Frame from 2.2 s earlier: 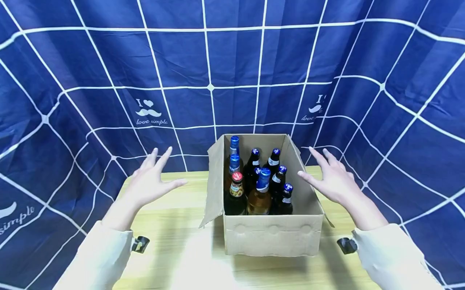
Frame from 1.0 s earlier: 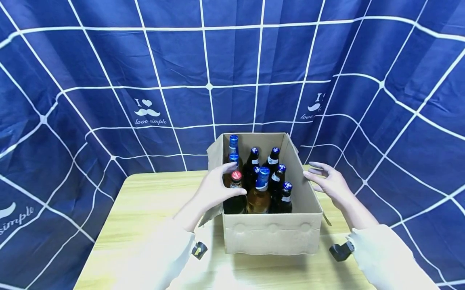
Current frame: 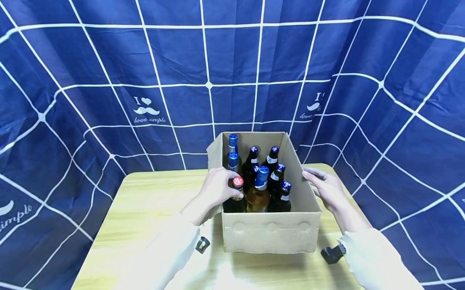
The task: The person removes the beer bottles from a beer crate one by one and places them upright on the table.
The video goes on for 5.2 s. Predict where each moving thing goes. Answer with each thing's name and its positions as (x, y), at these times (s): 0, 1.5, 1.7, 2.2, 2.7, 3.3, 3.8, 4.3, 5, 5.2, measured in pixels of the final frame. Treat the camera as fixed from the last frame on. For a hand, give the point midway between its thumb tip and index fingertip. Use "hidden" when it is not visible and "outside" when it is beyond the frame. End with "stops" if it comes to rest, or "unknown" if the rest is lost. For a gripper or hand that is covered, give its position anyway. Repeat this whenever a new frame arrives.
green beer bottle with red cap: (235, 204) (180, 139) (165, 157) (141, 172) stops
left hand: (248, 190) (167, 88) (156, 117) (134, 144) (135, 152) (133, 150) (124, 143) (175, 140) (261, 162) (267, 168)

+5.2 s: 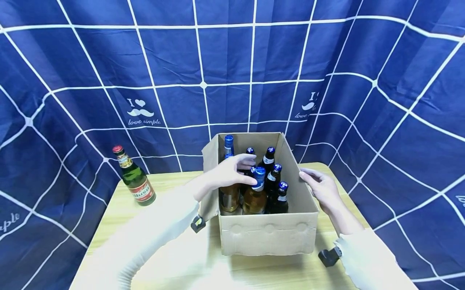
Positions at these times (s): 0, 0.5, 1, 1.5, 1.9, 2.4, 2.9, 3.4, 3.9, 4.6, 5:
golden beer bottle with blue cap: (255, 199) (254, 201) (255, 202) (255, 200) (251, 160) (191, 129) (165, 162) (168, 170) (169, 175) (168, 174) (163, 173)
left hand: (263, 169) (266, 182) (270, 188) (270, 181) (253, 111) (176, 66) (163, 122) (165, 142) (165, 149) (162, 148) (183, 142)

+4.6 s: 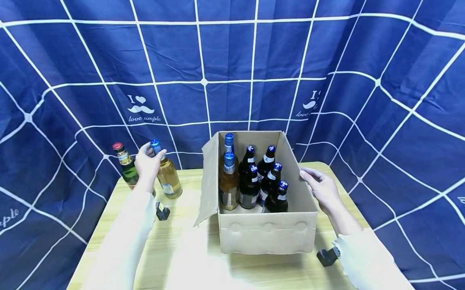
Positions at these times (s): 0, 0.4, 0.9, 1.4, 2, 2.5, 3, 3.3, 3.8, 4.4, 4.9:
golden beer bottle with blue cap: (228, 184) (228, 184) (228, 184) (227, 188) (224, 172) (203, 125) (171, 141) (178, 159) (185, 172) (187, 175) (183, 167)
left hand: (162, 146) (184, 140) (237, 154) (241, 165) (241, 146) (200, 69) (175, 99) (183, 128) (192, 147) (192, 146) (195, 130)

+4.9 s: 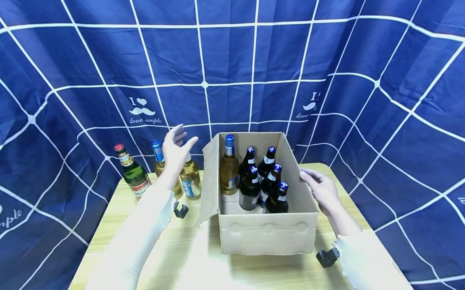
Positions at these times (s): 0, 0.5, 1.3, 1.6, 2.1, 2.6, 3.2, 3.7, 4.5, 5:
golden beer bottle with blue cap: (229, 169) (229, 169) (228, 172) (228, 174) (229, 152) (200, 127) (148, 175) (127, 197) (124, 205) (124, 205)
left hand: (196, 131) (235, 136) (241, 153) (241, 150) (236, 115) (187, 67) (136, 134) (117, 168) (113, 178) (93, 149)

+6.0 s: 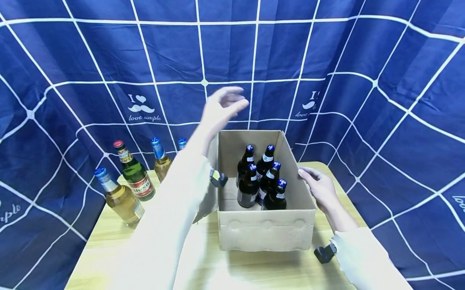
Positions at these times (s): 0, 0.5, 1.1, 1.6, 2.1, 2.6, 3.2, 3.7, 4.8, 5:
dark brown beer bottle: (248, 187) (248, 187) (248, 187) (248, 187) (246, 190) (246, 189) (252, 178) (245, 145) (168, 188) (167, 196)
left hand: (252, 95) (278, 144) (261, 167) (258, 173) (255, 178) (256, 177) (265, 155) (252, 108) (166, 157) (164, 169)

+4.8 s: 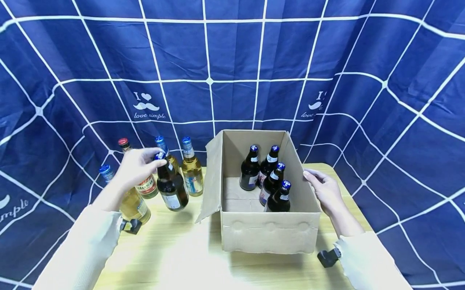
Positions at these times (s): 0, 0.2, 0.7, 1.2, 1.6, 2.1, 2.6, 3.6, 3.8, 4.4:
dark brown beer bottle: (171, 187) (170, 195) (166, 200) (164, 199) (164, 200) (174, 197) stops
left hand: (170, 156) (168, 167) (165, 176) (163, 177) (164, 177) (197, 130) (262, 117) (268, 146) (267, 149) (263, 164)

